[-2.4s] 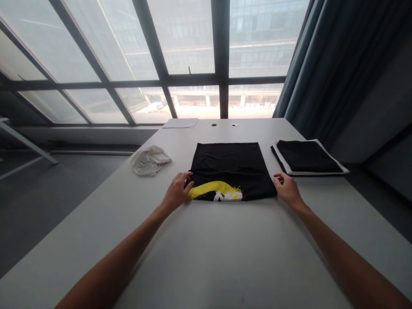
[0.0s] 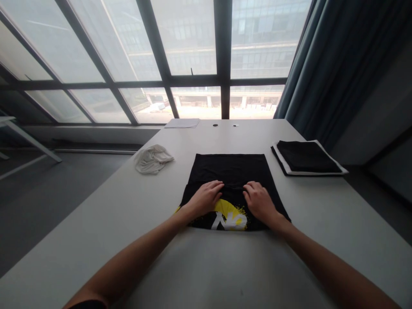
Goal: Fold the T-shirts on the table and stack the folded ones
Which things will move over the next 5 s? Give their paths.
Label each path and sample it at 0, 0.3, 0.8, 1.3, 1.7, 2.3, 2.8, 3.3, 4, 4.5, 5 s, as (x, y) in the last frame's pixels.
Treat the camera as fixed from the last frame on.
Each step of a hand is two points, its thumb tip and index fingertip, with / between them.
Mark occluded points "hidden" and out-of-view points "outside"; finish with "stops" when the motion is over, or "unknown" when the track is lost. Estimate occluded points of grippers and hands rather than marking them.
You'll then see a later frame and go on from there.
left hand: (219, 194)/(224, 186) (230, 209)/(233, 194) (230, 211)/(234, 194) (216, 215)/(222, 203) (180, 228)/(187, 225) (192, 217)/(198, 215) (227, 206)/(228, 190) (212, 189)/(215, 182) (200, 186)/(200, 183) (219, 200)/(220, 185) (220, 200)/(219, 184)
right hand: (246, 191)/(244, 187) (234, 205)/(234, 191) (240, 202)/(240, 188) (252, 205)/(247, 197) (282, 231)/(275, 228) (272, 219)/(270, 219) (233, 198)/(237, 184) (255, 185)/(253, 179) (267, 183)/(266, 185) (237, 205)/(241, 187) (240, 204)/(246, 187)

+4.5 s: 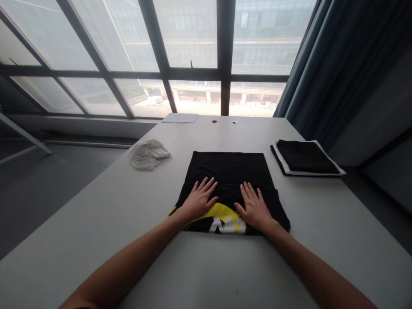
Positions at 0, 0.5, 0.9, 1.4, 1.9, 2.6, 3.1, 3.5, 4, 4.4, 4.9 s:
left hand: (217, 198)/(218, 183) (218, 199)/(218, 182) (218, 199)/(217, 182) (218, 199)/(218, 182) (227, 215)/(235, 200) (229, 225)/(238, 204) unknown
right hand: (235, 203)/(240, 186) (239, 203)/(245, 185) (253, 195)/(260, 182) (236, 218)/(230, 199) (239, 211)/(232, 203) (251, 197)/(255, 185) unknown

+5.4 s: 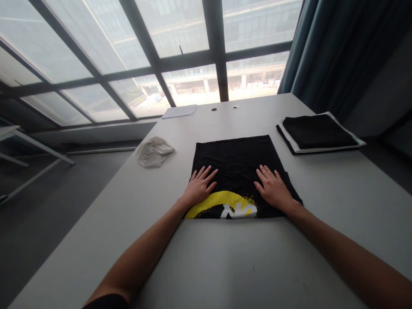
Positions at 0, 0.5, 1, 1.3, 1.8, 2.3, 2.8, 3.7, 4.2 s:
left hand: (215, 183)/(217, 170) (215, 183)/(217, 170) (239, 211)/(243, 190) (240, 219)/(243, 188) unknown
right hand: (256, 182)/(256, 170) (256, 182)/(256, 170) (246, 193)/(241, 178) (241, 210)/(238, 183) (261, 204)/(258, 182) unknown

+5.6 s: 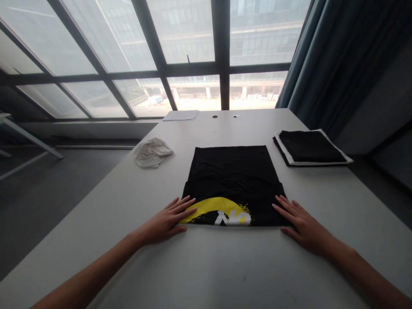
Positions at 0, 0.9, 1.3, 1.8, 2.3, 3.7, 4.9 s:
black T-shirt with yellow and white print: (232, 185) (232, 187) (233, 202) (232, 185) stops
left hand: (186, 227)/(197, 210) (178, 222)/(184, 221) (167, 237)/(167, 240) (190, 168)/(189, 172) (194, 166)/(192, 168) (228, 188)/(230, 177) (230, 208)/(235, 193)
right hand: (281, 226)/(272, 205) (293, 223)/(285, 222) (315, 228)/(309, 227) (266, 158)/(266, 158) (261, 157)/(260, 158) (245, 175)/(247, 165) (234, 186)/(230, 174)

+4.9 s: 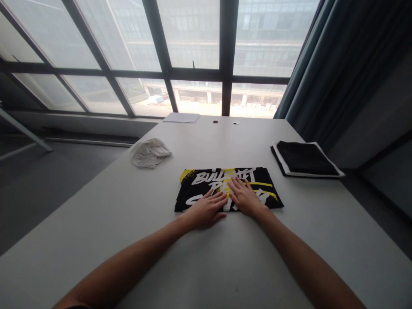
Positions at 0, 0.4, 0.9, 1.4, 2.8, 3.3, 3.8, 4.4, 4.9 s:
black T-shirt with yellow and white print: (228, 189) (228, 189) (228, 189) (228, 189) (228, 189) (228, 189) (225, 189) (241, 189) (247, 186)
right hand: (231, 193)/(229, 180) (228, 196)/(228, 182) (233, 191)/(229, 181) (235, 187)/(235, 177) (235, 187)/(235, 177) (235, 187)/(235, 176) (233, 178)/(229, 174) (248, 169)/(245, 174) (255, 174)/(253, 170)

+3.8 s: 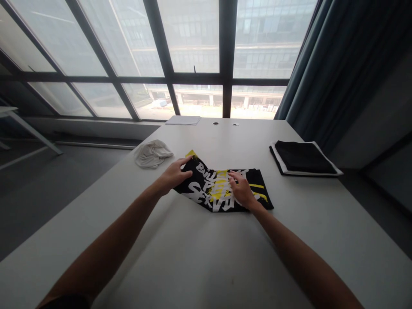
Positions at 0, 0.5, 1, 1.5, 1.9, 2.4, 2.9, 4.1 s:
black T-shirt with yellow and white print: (222, 186) (238, 187) (244, 184) (243, 189) (243, 189) (243, 189) (243, 189) hidden
left hand: (194, 172)/(193, 156) (251, 189)/(248, 168) (231, 175)/(237, 171) (245, 194)/(248, 182) (252, 213)/(257, 196) (235, 183)/(236, 174) stops
right hand: (230, 177)/(227, 173) (245, 168)/(243, 173) (252, 173)/(250, 169) (263, 171)/(263, 165) (248, 174)/(249, 167) (246, 176)/(248, 167) (263, 185)/(262, 177) unknown

